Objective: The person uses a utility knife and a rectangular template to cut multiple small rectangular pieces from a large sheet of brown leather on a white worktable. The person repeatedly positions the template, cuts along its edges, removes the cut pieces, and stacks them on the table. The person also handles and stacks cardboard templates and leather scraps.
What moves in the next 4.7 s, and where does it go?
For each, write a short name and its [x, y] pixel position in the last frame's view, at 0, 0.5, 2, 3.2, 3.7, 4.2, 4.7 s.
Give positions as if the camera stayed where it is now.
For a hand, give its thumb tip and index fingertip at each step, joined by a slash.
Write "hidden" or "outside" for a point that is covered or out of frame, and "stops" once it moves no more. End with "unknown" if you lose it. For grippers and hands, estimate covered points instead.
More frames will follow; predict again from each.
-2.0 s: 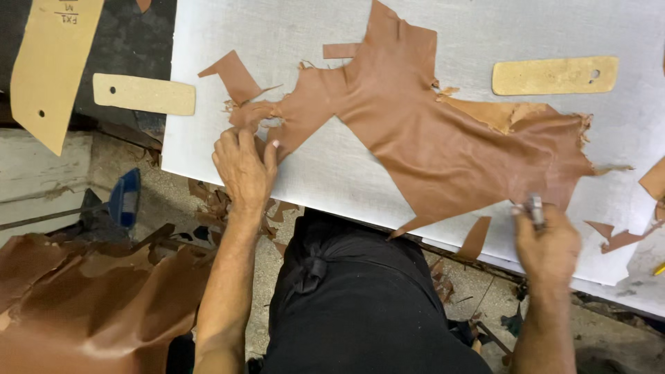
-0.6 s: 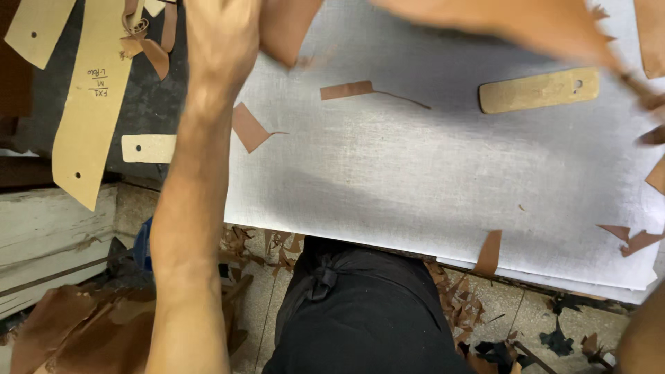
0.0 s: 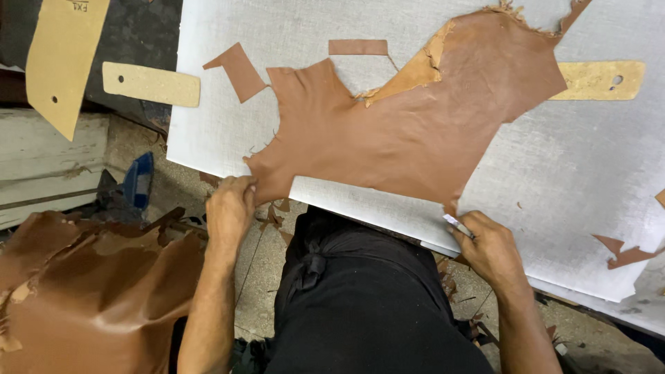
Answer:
large brown leather sheet: [416, 125] [417, 123] hidden [397, 128] stops
rectangular tan template with hole: [594, 81] [594, 81] hidden [361, 169] stops
metal utility knife: [458, 225] [445, 233] hidden [403, 201] [408, 200] [413, 202] [414, 203]
left hand: [250, 183]/[251, 178] [436, 166]/[412, 118] unknown

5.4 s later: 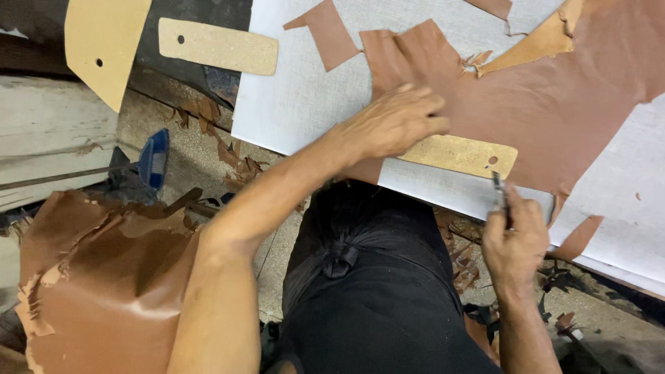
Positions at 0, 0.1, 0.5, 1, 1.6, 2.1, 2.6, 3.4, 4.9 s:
rectangular tan template with hole: [457, 156] [457, 157] [466, 161] [458, 160] [444, 156] [446, 156] [452, 148] [427, 147] [450, 146]
metal utility knife: [502, 195] [457, 192] [403, 155] [407, 193] [506, 171] [507, 170] [508, 159] [493, 169] [489, 189]
left hand: [427, 133]/[430, 129] [453, 136]/[448, 131] [457, 148]/[450, 145] [456, 151]/[462, 156] [452, 176]/[501, 152] [466, 175]/[501, 156] [470, 170]/[501, 149] [442, 162]/[483, 149] [392, 183]/[392, 147]
right hand: [499, 204]/[504, 187] [457, 204]/[463, 188] [398, 159]/[404, 150] [418, 211]/[418, 198] [499, 182]/[507, 176] [501, 182]/[507, 182] [500, 172]/[509, 170] [488, 174]/[494, 171] [482, 191]/[494, 171]

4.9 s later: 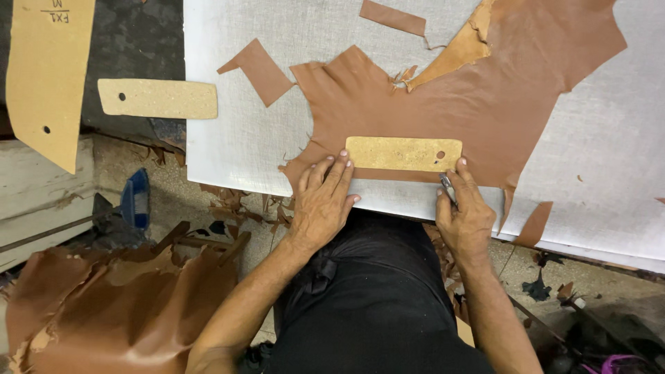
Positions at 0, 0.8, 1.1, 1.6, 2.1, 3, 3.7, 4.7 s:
rectangular tan template with hole: [403, 154] [405, 156] [408, 155] [407, 156] [402, 158] [413, 159] [429, 161] [346, 64]
metal utility knife: [448, 188] [447, 193] [495, 178] [369, 138] [475, 151] [402, 181] [369, 199] [556, 165]
left hand: [357, 197]/[349, 162] [361, 206]/[351, 166] [390, 220]/[381, 179] [417, 223]/[402, 176] [412, 199]/[402, 167] [425, 147]/[428, 147] [435, 148]/[447, 137] [324, 100]/[332, 69]
right hand: [443, 191]/[450, 171] [450, 191]/[452, 176] [480, 182]/[488, 159] [391, 156]/[370, 131] [501, 170]/[481, 144] [405, 191]/[408, 179] [376, 212]/[378, 202] [540, 171]/[560, 158]

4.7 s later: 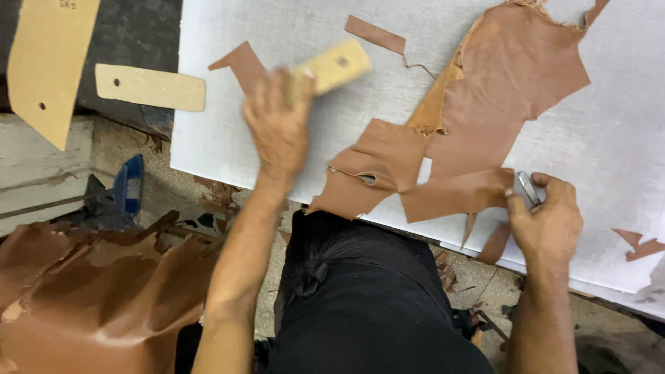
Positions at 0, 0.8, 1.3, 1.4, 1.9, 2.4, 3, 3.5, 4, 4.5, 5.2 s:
large brown leather sheet: [478, 114] [474, 114] [478, 115] [481, 115] [477, 114] [478, 115] [471, 122] [475, 110] [420, 146] [468, 167] [452, 150]
rectangular tan template with hole: [322, 73] [265, 59] [265, 59] [265, 59] [265, 59] [265, 59] [265, 59] [265, 59] [265, 59] [265, 59] [270, 50]
metal utility knife: [527, 189] [403, 197] [433, 183] [457, 174] [419, 184] [421, 185] [508, 207] [563, 103] [529, 111] [628, 176] [510, 214]
rectangular brown leather piece: [457, 194] [435, 202] [435, 202] [435, 202] [435, 202] [435, 202] [486, 210] [644, 164] stops
left hand: [308, 105]/[317, 76] [402, 143]/[391, 139] [396, 153]/[398, 140] [400, 176]/[396, 159] [409, 202]/[405, 163] [409, 202]/[407, 162] [368, 175]/[345, 147] [368, 148]/[354, 137] [287, 149]/[282, 145] [315, 142]/[335, 124] [268, 100]/[257, 78]
right hand: [511, 194]/[531, 183] [406, 195]/[416, 191] [431, 197]/[439, 176] [458, 185]/[456, 167] [435, 196]/[418, 181] [441, 197]/[424, 178] [523, 206]/[524, 201] [549, 114]/[583, 92] [507, 118]/[519, 119] [597, 188]/[602, 182] [487, 205]/[488, 216]

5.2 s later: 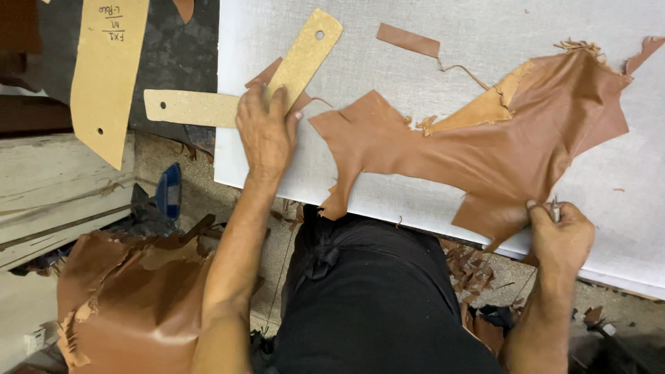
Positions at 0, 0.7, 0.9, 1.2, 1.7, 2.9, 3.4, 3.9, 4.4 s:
rectangular tan template with hole: [301, 62] [434, 164] [431, 164] [426, 171] [436, 158] [433, 165] [452, 168] [438, 167] [431, 164]
metal utility knife: [555, 211] [509, 232] [500, 231] [523, 231] [469, 209] [488, 216] [403, 174] [496, 199] [496, 230]
left hand: [300, 110]/[289, 90] [384, 175]/[400, 157] [417, 212]/[426, 168] [425, 226]/[431, 173] [399, 186]/[398, 153] [380, 174]/[389, 156] [426, 153]/[459, 159] [404, 146]/[447, 162] [403, 202]/[421, 179]
right hand: [529, 202]/[530, 213] [497, 226]/[508, 233] [491, 228]/[494, 233] [509, 231]/[519, 231] [471, 206]/[483, 180] [476, 218]/[498, 195] [405, 187]/[395, 170] [505, 219]/[491, 191] [490, 222]/[507, 195]

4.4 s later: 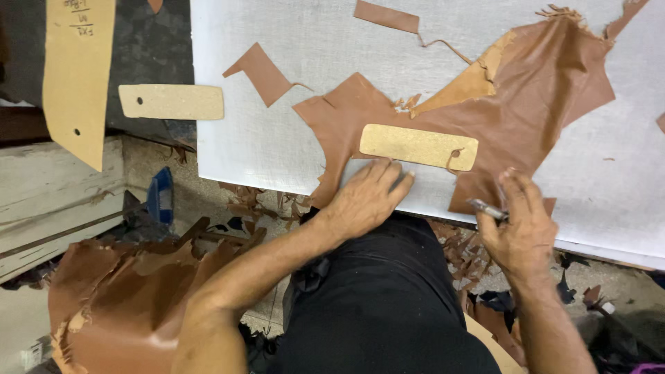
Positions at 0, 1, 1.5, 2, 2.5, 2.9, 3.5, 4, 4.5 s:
rectangular tan template with hole: [419, 146] [422, 137] [423, 139] [427, 139] [415, 144] [415, 143] [432, 148] [448, 151] [418, 52]
metal utility knife: [488, 210] [456, 196] [499, 181] [387, 117] [496, 146] [476, 161] [410, 183] [378, 167] [426, 175]
left hand: [393, 187]/[410, 162] [375, 180]/[365, 141] [409, 201]/[402, 152] [427, 200]/[421, 156] [420, 180]/[423, 148] [420, 159]/[464, 141] [430, 137]/[429, 140] [428, 136]/[445, 141] [364, 87]/[394, 70]
right hand: [483, 203]/[498, 174] [458, 183]/[468, 158] [488, 176]/[504, 150] [407, 138]/[393, 111] [520, 169]/[509, 145] [471, 170]/[478, 161] [405, 189]/[413, 183] [370, 167]/[375, 159] [419, 187]/[425, 176]

